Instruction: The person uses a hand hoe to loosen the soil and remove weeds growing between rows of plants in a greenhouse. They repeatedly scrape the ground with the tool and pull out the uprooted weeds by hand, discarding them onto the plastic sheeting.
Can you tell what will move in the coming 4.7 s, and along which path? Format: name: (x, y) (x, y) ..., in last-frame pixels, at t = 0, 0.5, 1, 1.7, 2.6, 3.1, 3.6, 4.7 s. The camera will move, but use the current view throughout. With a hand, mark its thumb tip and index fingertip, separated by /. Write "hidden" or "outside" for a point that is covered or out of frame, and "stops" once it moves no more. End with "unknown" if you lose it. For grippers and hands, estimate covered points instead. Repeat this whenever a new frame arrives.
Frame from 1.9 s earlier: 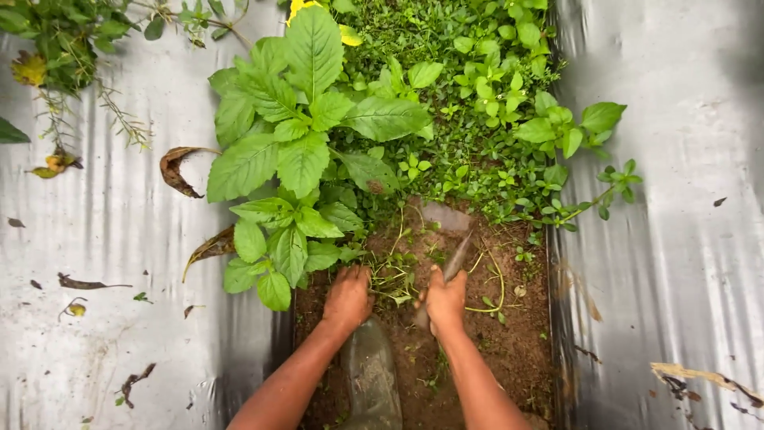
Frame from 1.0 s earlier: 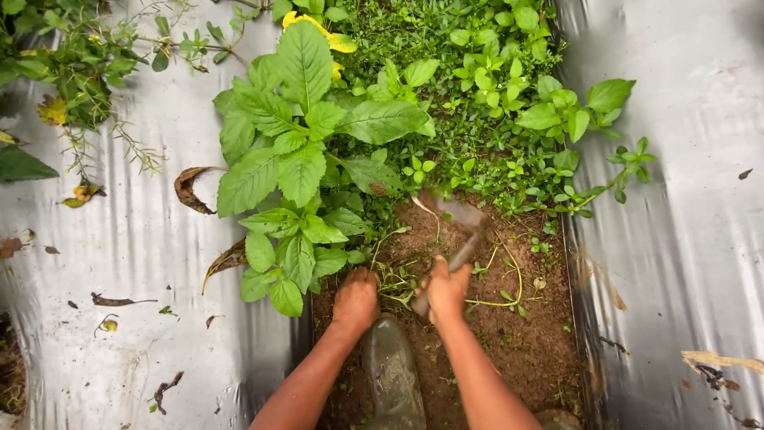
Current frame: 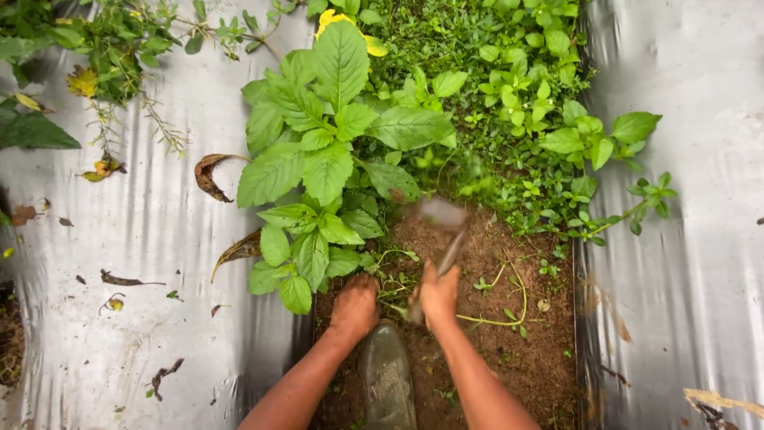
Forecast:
hand hoe with wooden handle: (451, 253) (440, 249) (430, 265) (441, 292) (440, 289) (460, 313) (500, 267) (463, 367)
bunch of uprooted thin-stemmed weeds: (393, 281) (390, 283) (395, 284) (398, 297) (396, 298) (405, 304) (436, 301) (438, 304)
left hand: (375, 308)/(373, 292) (373, 310)/(371, 293) (376, 305)/(377, 288) (358, 319)/(369, 310) (373, 319)/(366, 306) (368, 324)/(376, 301) (398, 319)/(417, 298) (412, 321)/(432, 310)
right hand: (430, 261)/(434, 268) (420, 260)/(426, 260) (417, 281)/(423, 283) (432, 313)/(436, 309) (429, 309)/(435, 310) (453, 341)/(460, 329) (482, 275)/(483, 276) (437, 382)/(446, 390)

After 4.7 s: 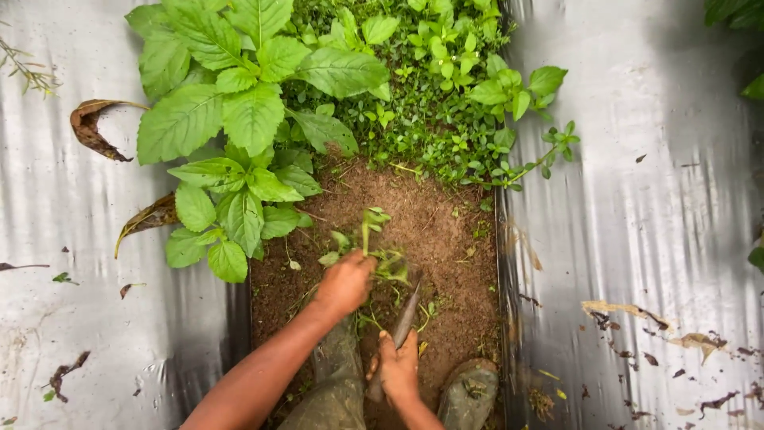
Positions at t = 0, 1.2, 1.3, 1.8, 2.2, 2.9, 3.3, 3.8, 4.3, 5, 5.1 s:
hand hoe with wooden handle: (407, 315) (464, 276) stops
bunch of uprooted thin-stemmed weeds: (380, 260) (363, 251) (369, 255) (411, 272) (392, 273) (389, 303) (387, 292) (385, 247) (518, 205) outside outside
left hand: (356, 279)/(374, 266) (360, 265)/(346, 249) (366, 274)/(356, 258) (419, 292)/(407, 273) (389, 286)/(366, 268) (392, 344)/(386, 303) (414, 316)/(385, 287) (421, 266)/(397, 262) (694, 352)/(610, 283) outside outside
right hand: (383, 333)/(392, 339) (387, 330)/(412, 284) (388, 323)/(407, 296) (428, 304)/(429, 289) (438, 278)/(448, 254) (407, 338)/(417, 303) (406, 331)/(425, 320) (406, 279)/(418, 272) (629, 306)/(635, 285) outside outside

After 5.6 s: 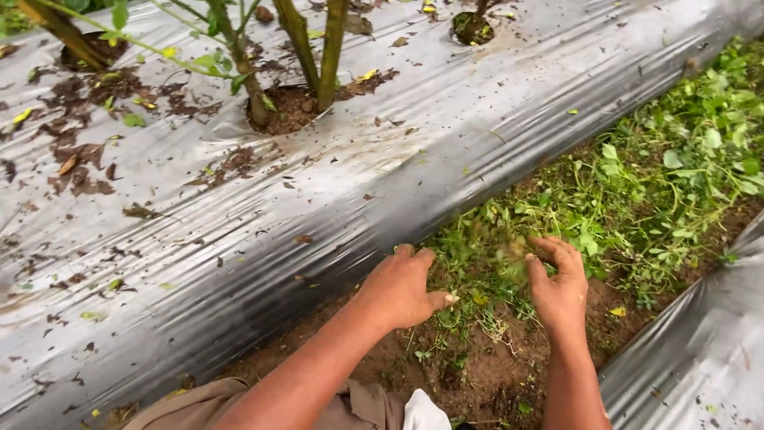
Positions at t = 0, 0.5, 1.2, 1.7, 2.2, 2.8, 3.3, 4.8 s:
left hand: (449, 298)/(427, 254) (291, 330)/(339, 271) outside outside outside outside outside outside
right hand: (531, 259)/(533, 241) (406, 285)/(408, 277) (207, 350)/(213, 325) (45, 197)/(32, 162) (133, 276)/(114, 259) (115, 346)/(135, 325) outside outside

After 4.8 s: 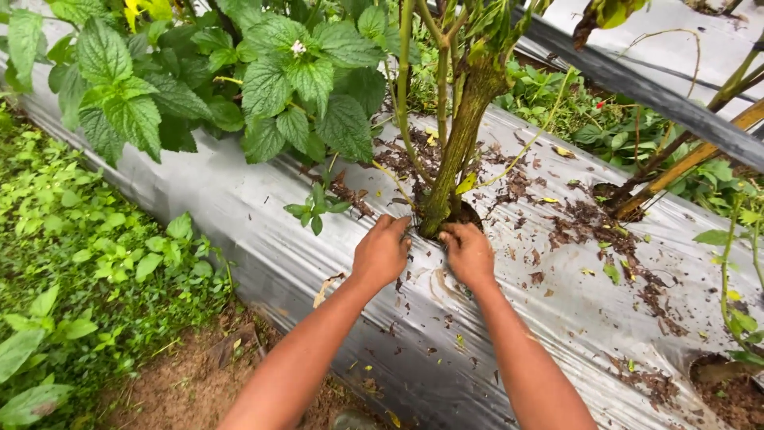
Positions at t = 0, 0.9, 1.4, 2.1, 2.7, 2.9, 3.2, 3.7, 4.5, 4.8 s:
left hand: (407, 241)/(407, 221) (416, 217)/(413, 220) (415, 218)/(418, 197) (414, 217)/(411, 208) (303, 268)/(305, 254) (269, 311)/(275, 296) (292, 326)/(294, 314) (303, 389)/(298, 366) outside outside
right hand: (441, 237)/(442, 232) (444, 236)/(435, 236) (440, 234)/(436, 236) (439, 238)/(443, 237) (443, 241)/(447, 239) (456, 233)/(459, 233) (471, 237)/(472, 234) outside (342, 369)/(337, 354) (318, 400)/(289, 403)

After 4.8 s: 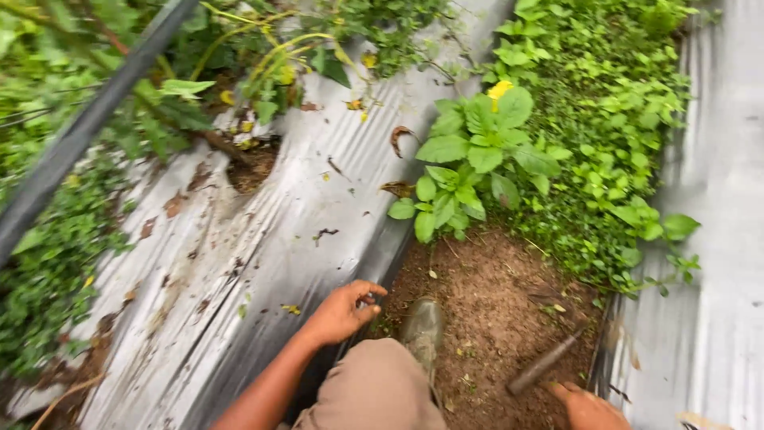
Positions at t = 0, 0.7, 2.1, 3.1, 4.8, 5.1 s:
hand hoe with wooden handle: (559, 350) (560, 345) (525, 312) (522, 298) (482, 252) (498, 242)
small broad-leaved weed plant: (442, 201) (442, 201) (442, 201) (442, 201) (422, 173) (406, 192)
left hand: (377, 310)/(385, 295) (460, 283)/(462, 275) (506, 300)/(527, 281) (437, 209)/(460, 206) (427, 191)/(433, 191) (414, 208)/(416, 199)
right hand: (562, 421)/(540, 382) (534, 355)/(560, 366) (481, 339)/(494, 336) (489, 303)/(493, 314) (455, 263)/(458, 265) (472, 249)/(477, 256)

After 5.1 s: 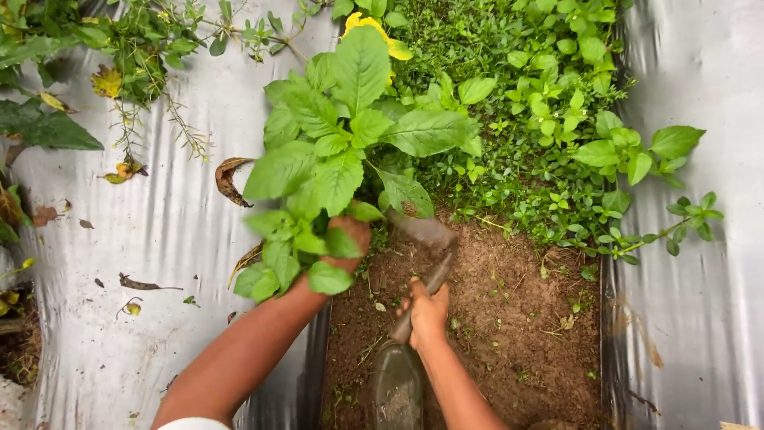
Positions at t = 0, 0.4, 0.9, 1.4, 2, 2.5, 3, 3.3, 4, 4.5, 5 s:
hand hoe with wooden handle: (438, 275) (445, 271) (428, 275) (453, 280) (462, 289) (430, 301) (491, 296) stops
small broad-leaved weed plant: (290, 251) (269, 276) (268, 278) (268, 290) (273, 290) (271, 309) (309, 270) (322, 259) (317, 272) (323, 267) (328, 276)
left hand: (336, 226)/(333, 213) (349, 248)/(350, 239) (347, 251)/(350, 247) (350, 286)/(352, 233) (337, 265)/(330, 264) (352, 289)/(344, 292) (368, 288)/(390, 241) (368, 257)/(379, 244) (359, 271)/(377, 250) (370, 286)/(366, 287) (381, 282)/(403, 246)
right hand: (413, 280)/(424, 283) (418, 279)/(426, 279) (406, 290)/(411, 290) (427, 296)/(433, 289) (428, 306)/(436, 294) (417, 323)/(421, 311) (466, 319)/(478, 314) (465, 320)/(476, 313) (468, 322)/(478, 315) (468, 324)/(478, 314) (462, 326)/(468, 321)

